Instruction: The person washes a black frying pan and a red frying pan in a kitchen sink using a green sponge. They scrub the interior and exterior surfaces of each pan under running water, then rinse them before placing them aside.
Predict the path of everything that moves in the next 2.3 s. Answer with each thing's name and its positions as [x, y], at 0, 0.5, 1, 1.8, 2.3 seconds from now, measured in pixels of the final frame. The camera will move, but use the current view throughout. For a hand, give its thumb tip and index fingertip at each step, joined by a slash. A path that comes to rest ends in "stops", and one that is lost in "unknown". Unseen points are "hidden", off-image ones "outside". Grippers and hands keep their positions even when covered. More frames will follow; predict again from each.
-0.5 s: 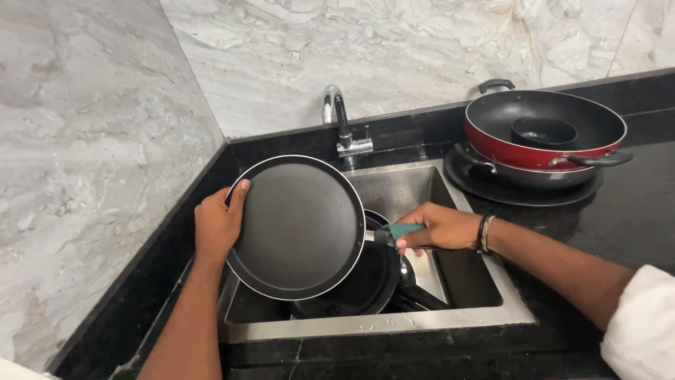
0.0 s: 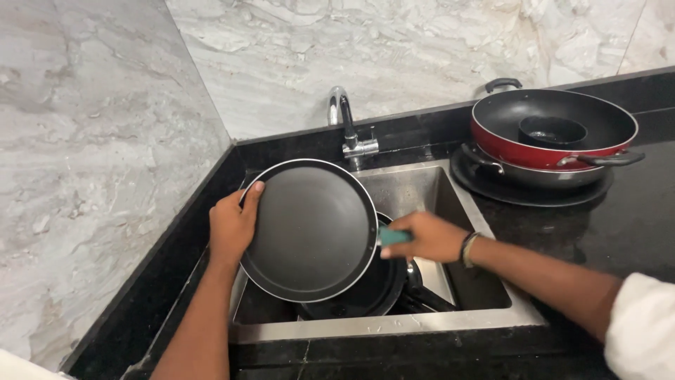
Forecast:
red frying pan with black interior: [308, 230] [303, 235] [310, 239] [305, 210] [298, 210]
green sponge: [394, 236] [376, 230] [389, 229] [394, 214] [393, 223]
left hand: [258, 183]/[253, 199] [256, 194]/[256, 211] [264, 207]/[275, 218] [216, 180]/[259, 186] [234, 180]/[250, 182]
right hand: [384, 255]/[387, 250] [392, 223]/[390, 217] [396, 235]/[381, 205] [398, 221]/[399, 208] [376, 243]/[390, 235]

